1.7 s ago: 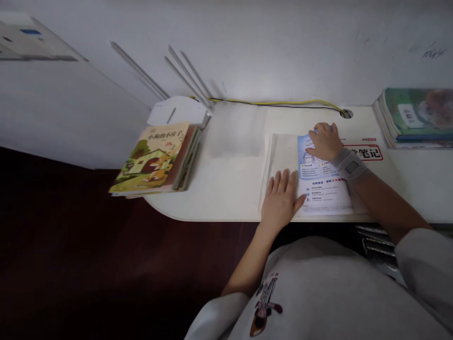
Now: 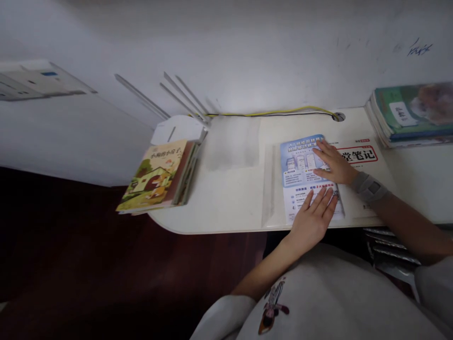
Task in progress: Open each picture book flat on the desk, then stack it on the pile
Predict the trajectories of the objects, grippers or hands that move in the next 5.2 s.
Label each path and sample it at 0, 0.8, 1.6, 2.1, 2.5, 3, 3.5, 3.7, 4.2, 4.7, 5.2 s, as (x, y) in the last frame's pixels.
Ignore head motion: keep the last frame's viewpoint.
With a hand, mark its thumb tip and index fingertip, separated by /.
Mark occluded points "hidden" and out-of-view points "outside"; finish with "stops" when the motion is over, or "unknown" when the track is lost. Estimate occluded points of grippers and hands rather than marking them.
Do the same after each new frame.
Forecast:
orange Chinese workbook in a clear jacket: (334, 181) (332, 182) (328, 183) (328, 181) (328, 186) (361, 175) (345, 188) (333, 195) (334, 197) (319, 170) (321, 170)
left hand: (327, 214)/(336, 199) (326, 219)/(334, 202) (325, 223)/(331, 209) (268, 203)/(261, 190) (260, 192)/(251, 180) (336, 134)/(327, 116) (327, 153)/(317, 145) (311, 156)/(298, 161) (315, 147)/(315, 147) (280, 142)/(281, 140) (324, 163)/(313, 149)
right hand: (314, 171)/(311, 150) (312, 172)/(309, 150) (308, 182)/(306, 157) (311, 201)/(312, 170) (313, 230)/(313, 194) (348, 208)/(339, 202) (386, 205)/(393, 186) (378, 183)/(382, 164) (388, 184)/(388, 188) (349, 136)/(347, 135) (346, 136)/(344, 124)

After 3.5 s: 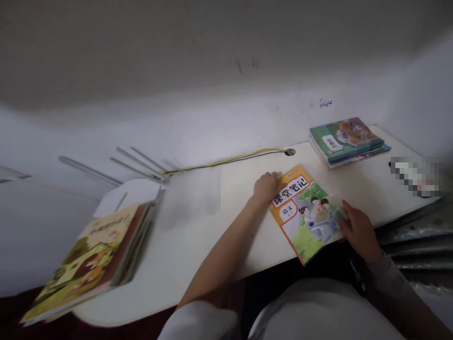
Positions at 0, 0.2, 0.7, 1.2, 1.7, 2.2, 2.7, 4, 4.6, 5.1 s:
orange Chinese workbook in a clear jacket: (306, 213) (297, 224) (300, 224) (283, 202) (283, 202) (287, 201) (280, 201) (278, 203) (282, 204) (283, 203)
left hand: (285, 185)/(276, 179) (270, 192)/(260, 198) (274, 182)/(274, 182) (240, 185)/(242, 183) (283, 195)/(272, 184) (259, 194)/(251, 184) (276, 191)/(271, 179) (236, 188)/(237, 189) (244, 188)/(243, 190) (269, 178)/(267, 185)
right hand: (340, 219)/(341, 200) (331, 200)/(329, 183) (339, 199)/(341, 203) (301, 166)/(300, 165) (296, 167)/(293, 158) (300, 181)/(301, 172) (277, 191)/(277, 178) (297, 173)/(296, 172) (295, 169)/(306, 174) (295, 168)/(303, 175)

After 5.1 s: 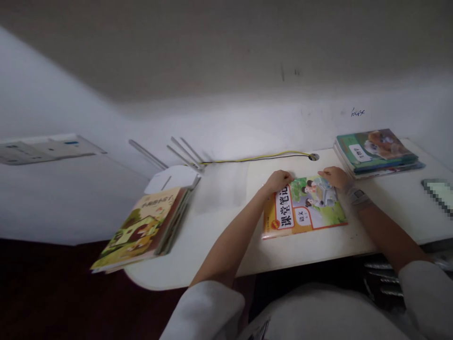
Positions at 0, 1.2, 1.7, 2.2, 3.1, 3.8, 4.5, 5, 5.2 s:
orange Chinese workbook in a clear jacket: (303, 205) (304, 206) (304, 205) (302, 203) (351, 160) (364, 146) (370, 146) (375, 147) (375, 147)
left hand: (293, 179)/(290, 185) (279, 179)/(275, 187) (272, 211)/(271, 214) (274, 207)/(280, 202) (334, 158)/(330, 150) (354, 148)/(350, 144) (367, 168)/(363, 154) (254, 181)/(244, 171) (234, 188)/(228, 190)
right hand: (318, 172)/(325, 180) (322, 170)/(322, 171) (322, 170)/(322, 170) (322, 169)/(321, 171) (419, 150)/(392, 154) (385, 175)/(384, 176) (380, 177)/(378, 180) (370, 189)/(368, 189) (369, 189)/(369, 190)

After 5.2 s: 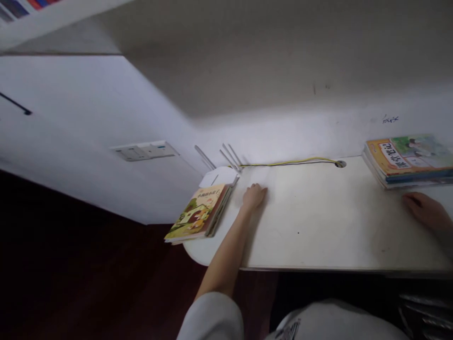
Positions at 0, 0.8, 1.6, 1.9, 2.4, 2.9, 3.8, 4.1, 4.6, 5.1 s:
yellow picture book with a house on the front: (195, 212) (195, 212) (195, 212) (195, 212) (195, 212) (198, 212) (285, 211) (306, 211) stops
clear plastic book cover: (253, 192) (331, 169) (321, 214) stops
left hand: (265, 187)/(260, 188) (306, 179)/(311, 168) (311, 234)/(303, 215) (287, 231)/(277, 217) (245, 209)/(238, 197) (212, 211)/(211, 206) unknown
right hand: (404, 198)/(403, 200) (324, 218)/(344, 196) (349, 245)/(341, 229) (354, 244)/(344, 231) (360, 247)/(346, 231) (358, 245)/(348, 233) (349, 241)/(341, 228) (346, 239)/(340, 228) (324, 237)/(320, 225) (324, 238)/(320, 225)

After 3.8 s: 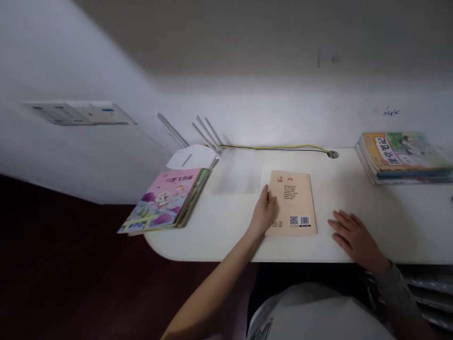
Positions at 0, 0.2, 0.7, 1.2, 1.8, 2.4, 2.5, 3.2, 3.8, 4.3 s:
yellow picture book with a house on the front: (271, 203) (293, 204) (292, 205) (292, 204) (293, 203) (297, 205) (299, 204) (305, 203) (301, 203) (300, 204)
clear plastic book cover: (301, 203) (301, 203) (301, 203) (301, 203) (301, 203) (301, 203) (301, 203) (312, 207) (306, 207) (305, 207)
right hand: (335, 236)/(328, 223) (333, 235)/(327, 223) (311, 233)/(308, 220) (311, 233)/(308, 220) (314, 231)/(308, 221) (329, 222)/(330, 209) (337, 219)/(343, 206) (346, 218)/(345, 201) (353, 217)/(348, 202) (346, 218)/(342, 207)

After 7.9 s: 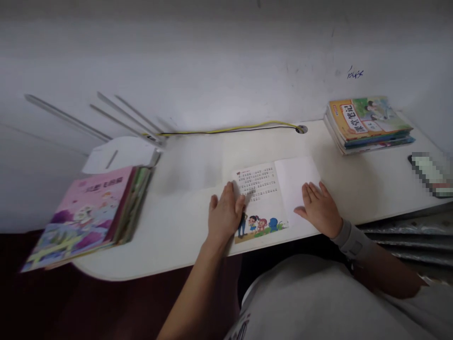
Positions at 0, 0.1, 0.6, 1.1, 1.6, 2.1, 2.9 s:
yellow picture book with a house on the front: (280, 195) (280, 193) (279, 192) (284, 188) (288, 187) (287, 186) (291, 184)
clear plastic book cover: (280, 195) (280, 193) (277, 192) (282, 188) (285, 187) (285, 186) (289, 184)
left hand: (241, 197)/(231, 183) (242, 197)/(232, 183) (241, 197)/(231, 184) (241, 198)/(237, 185) (239, 197)/(238, 185) (257, 202)/(246, 187) (250, 207)/(246, 195)
right hand: (295, 209)/(302, 188) (293, 206)/(300, 186) (282, 203)/(285, 173) (287, 201)/(288, 175) (296, 217)/(295, 189) (299, 218)/(296, 193) (304, 209)/(305, 190)

